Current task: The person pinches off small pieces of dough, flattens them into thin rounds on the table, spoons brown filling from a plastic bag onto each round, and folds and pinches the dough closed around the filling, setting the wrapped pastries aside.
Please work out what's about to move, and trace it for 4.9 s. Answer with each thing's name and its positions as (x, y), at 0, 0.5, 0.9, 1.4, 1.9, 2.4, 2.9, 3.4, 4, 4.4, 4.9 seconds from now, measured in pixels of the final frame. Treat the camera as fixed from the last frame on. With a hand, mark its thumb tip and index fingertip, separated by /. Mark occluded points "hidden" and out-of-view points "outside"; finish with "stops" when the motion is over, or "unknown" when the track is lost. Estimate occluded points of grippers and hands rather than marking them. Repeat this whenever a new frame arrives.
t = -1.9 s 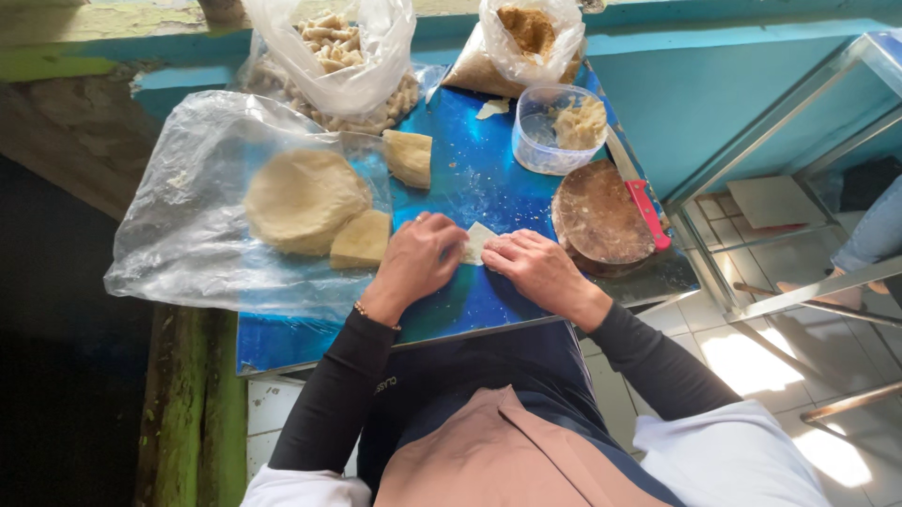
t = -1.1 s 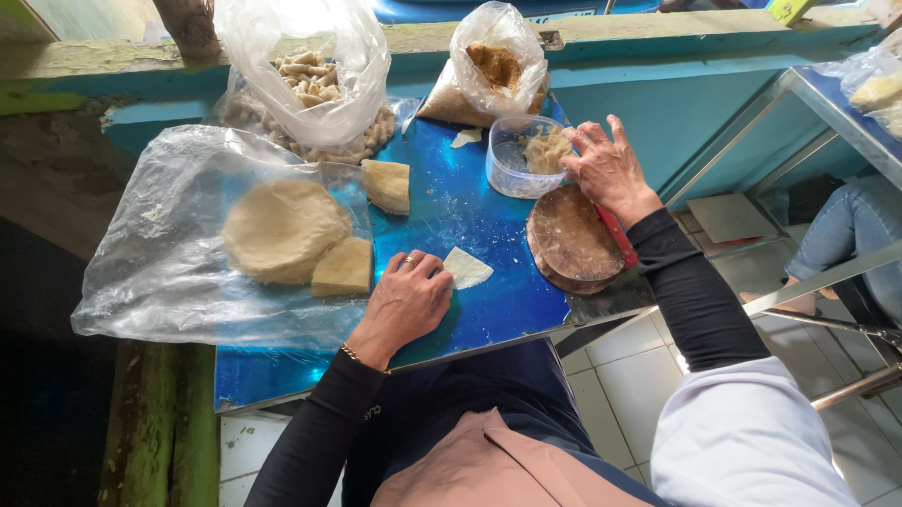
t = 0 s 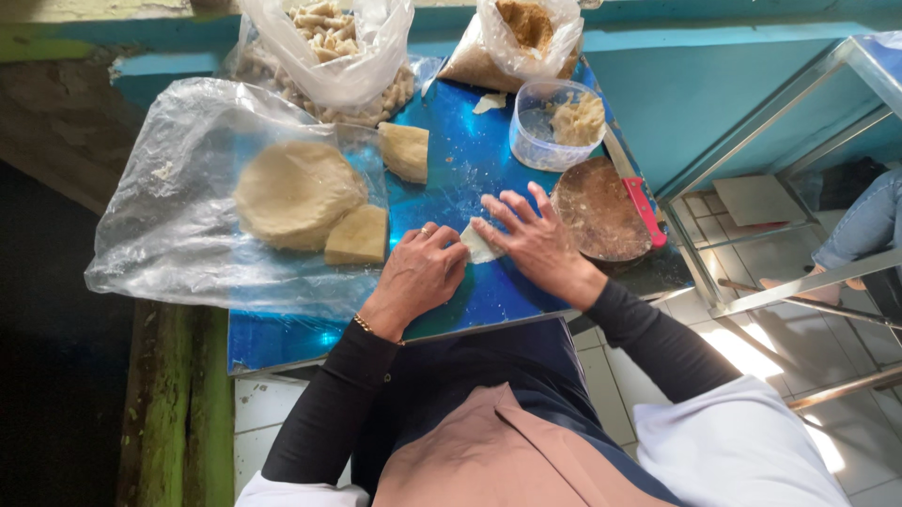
small white plastic spoon: hidden hidden hidden (531, 48) (529, 47) (544, 34) (548, 29) (519, 187) (497, 233) (493, 236) (528, 170)
left hand: (461, 262)/(459, 260) (460, 263)/(458, 260) (460, 262)/(458, 260) (458, 271)/(462, 257) (458, 275)/(461, 256) (457, 277)/(460, 258) (457, 270)/(461, 253) (460, 269)/(461, 254) (463, 262)/(476, 237) (461, 260)/(466, 247) (447, 257)/(445, 251)
right hand: (507, 236)/(476, 220) (527, 209)/(502, 200) (582, 155)/(581, 145) (538, 38)/(541, 35) (546, 37)/(542, 35) (567, 27)/(563, 31) (577, 26)/(569, 33) (549, 175)/(541, 179) (523, 239)/(515, 227) (528, 242)/(510, 230) (565, 166)/(556, 161)

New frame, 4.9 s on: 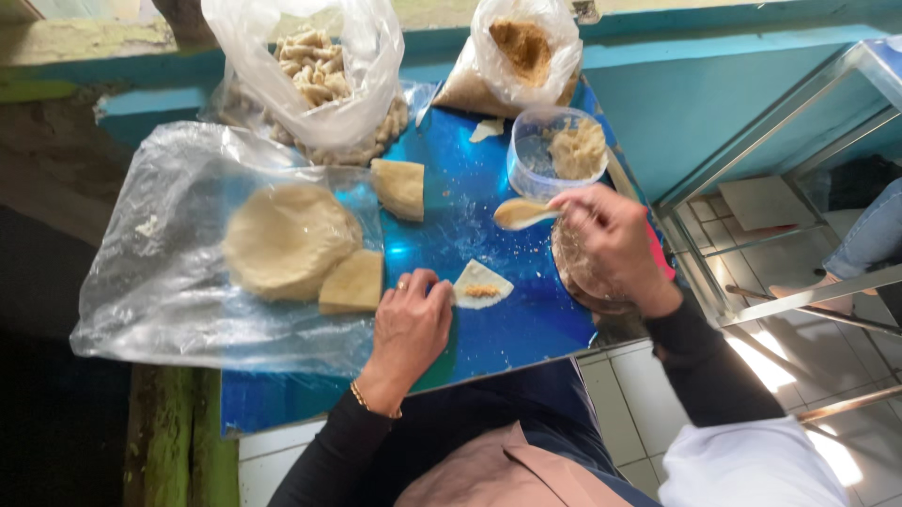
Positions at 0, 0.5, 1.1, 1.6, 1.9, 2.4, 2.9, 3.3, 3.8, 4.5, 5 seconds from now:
small white plastic spoon: (528, 213) (532, 145) (537, 73) stops
left hand: (447, 300)/(445, 295) (454, 304)/(445, 302) (452, 294)/(441, 292) (455, 296)/(443, 291) (457, 293)/(446, 293) (473, 300)/(469, 291) (468, 299)/(465, 296) (468, 279)/(466, 276) (467, 279)/(464, 274) (467, 273)/(460, 265) (465, 267)/(463, 265)
right hand: (568, 205)/(558, 200) (528, 63)/(515, 61) (506, 287)/(512, 279) (502, 281)/(505, 267) (503, 290)/(505, 259) (501, 294)/(493, 279) (485, 309)/(485, 291) (476, 283)/(480, 274) (478, 285)/(473, 272) (483, 297)/(480, 287) (483, 275)/(481, 266)

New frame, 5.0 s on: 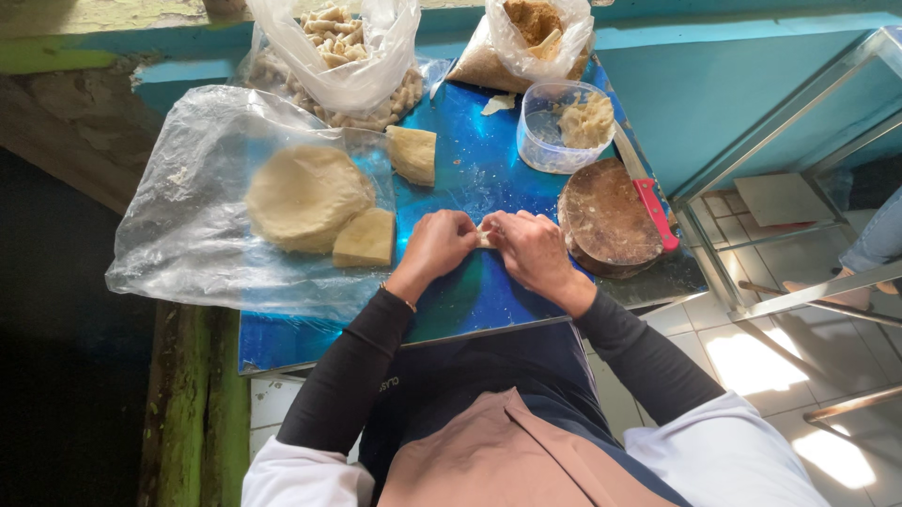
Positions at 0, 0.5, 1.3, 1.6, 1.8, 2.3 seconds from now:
small triangular dough wrapper: (483, 238) (484, 235) (478, 225) (483, 220) (480, 218) (505, 11)
left hand: (473, 234)/(471, 232) (475, 237)/(472, 238) (475, 234)/(477, 221) (473, 217)/(470, 213) (477, 217)/(470, 212) (461, 191)/(470, 204)
right hand: (490, 240)/(488, 231) (488, 233)/(487, 229) (492, 229)/(490, 225) (485, 239)/(487, 217) (486, 223)/(486, 216) (510, 50)/(509, 28)

